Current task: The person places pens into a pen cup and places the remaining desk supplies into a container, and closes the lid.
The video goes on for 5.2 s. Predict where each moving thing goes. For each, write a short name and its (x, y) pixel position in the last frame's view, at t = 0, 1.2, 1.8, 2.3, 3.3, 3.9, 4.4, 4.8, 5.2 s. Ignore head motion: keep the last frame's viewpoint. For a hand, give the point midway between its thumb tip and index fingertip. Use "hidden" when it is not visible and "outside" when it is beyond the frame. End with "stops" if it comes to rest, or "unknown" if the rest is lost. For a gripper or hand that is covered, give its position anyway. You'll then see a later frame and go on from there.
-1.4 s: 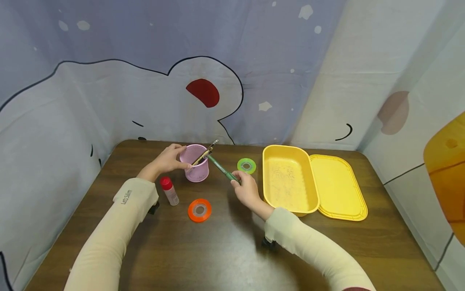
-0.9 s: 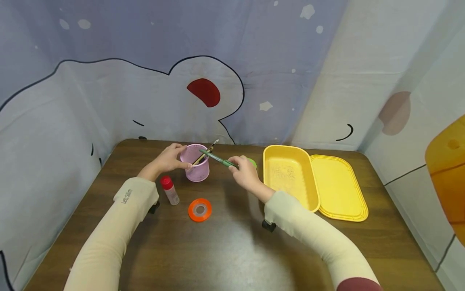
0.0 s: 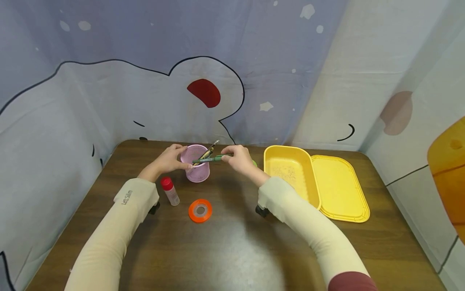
right hand: (220, 155) (211, 148) (209, 152) (215, 156) (245, 163) (261, 164) (281, 163) (293, 164) (304, 163)

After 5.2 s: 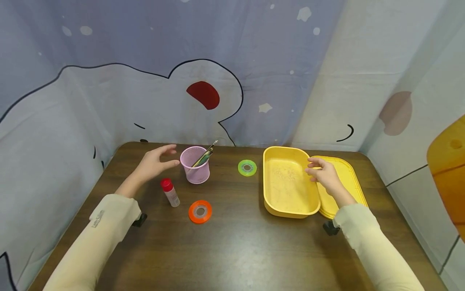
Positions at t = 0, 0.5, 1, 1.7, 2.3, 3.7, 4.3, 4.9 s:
left hand: (177, 154) (176, 157) (177, 162) (187, 177) (197, 195) (202, 211) stops
right hand: (303, 163) (311, 166) (311, 173) (310, 177) stops

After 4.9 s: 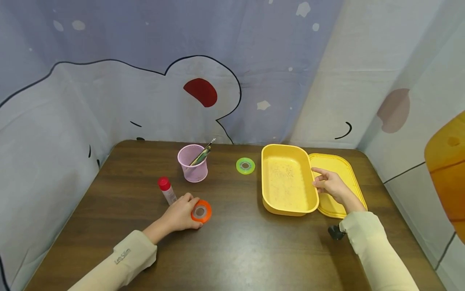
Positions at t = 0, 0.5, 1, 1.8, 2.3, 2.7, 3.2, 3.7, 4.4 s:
orange tape roll: (201, 212) (208, 208) (222, 198) (249, 184) (261, 178) (270, 177) (275, 175) stops
left hand: (199, 211) (206, 206) (221, 197) (247, 183) (259, 177) (267, 176) (272, 175) stops

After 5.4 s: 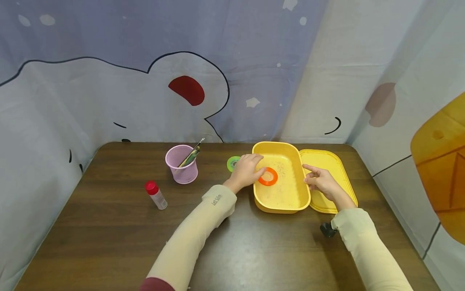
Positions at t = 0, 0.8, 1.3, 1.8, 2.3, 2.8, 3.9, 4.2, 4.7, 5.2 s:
green tape roll: (235, 164) (235, 164) (235, 164) (237, 165) (235, 165) (234, 163) (251, 156) (258, 162) (266, 174) (271, 183)
left hand: (262, 162) (237, 161) (233, 164) (234, 164) (232, 164) (232, 162) (248, 156) (255, 161) (264, 173) (268, 182)

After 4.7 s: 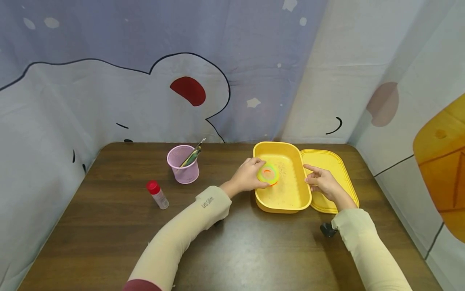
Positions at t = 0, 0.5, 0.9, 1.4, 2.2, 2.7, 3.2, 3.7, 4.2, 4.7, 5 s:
green tape roll: (267, 174) (272, 183) (272, 187) (273, 194) (272, 197) stops
left hand: (265, 173) (269, 182) (269, 187) (269, 192) (269, 194) (270, 191) (267, 182) (250, 168) (219, 164) (179, 166) (164, 173)

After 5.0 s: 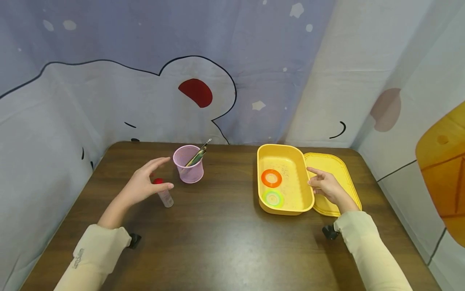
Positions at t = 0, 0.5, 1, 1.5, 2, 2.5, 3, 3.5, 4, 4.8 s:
glue bottle with red cap: (164, 194) (164, 194) (164, 193) (165, 193) (173, 188) (188, 180) (212, 175) (233, 169) (248, 162) (277, 168)
left hand: (171, 172) (161, 180) (163, 188) (165, 191) (172, 185) (187, 176) (210, 172) (230, 166) (245, 158) (273, 164)

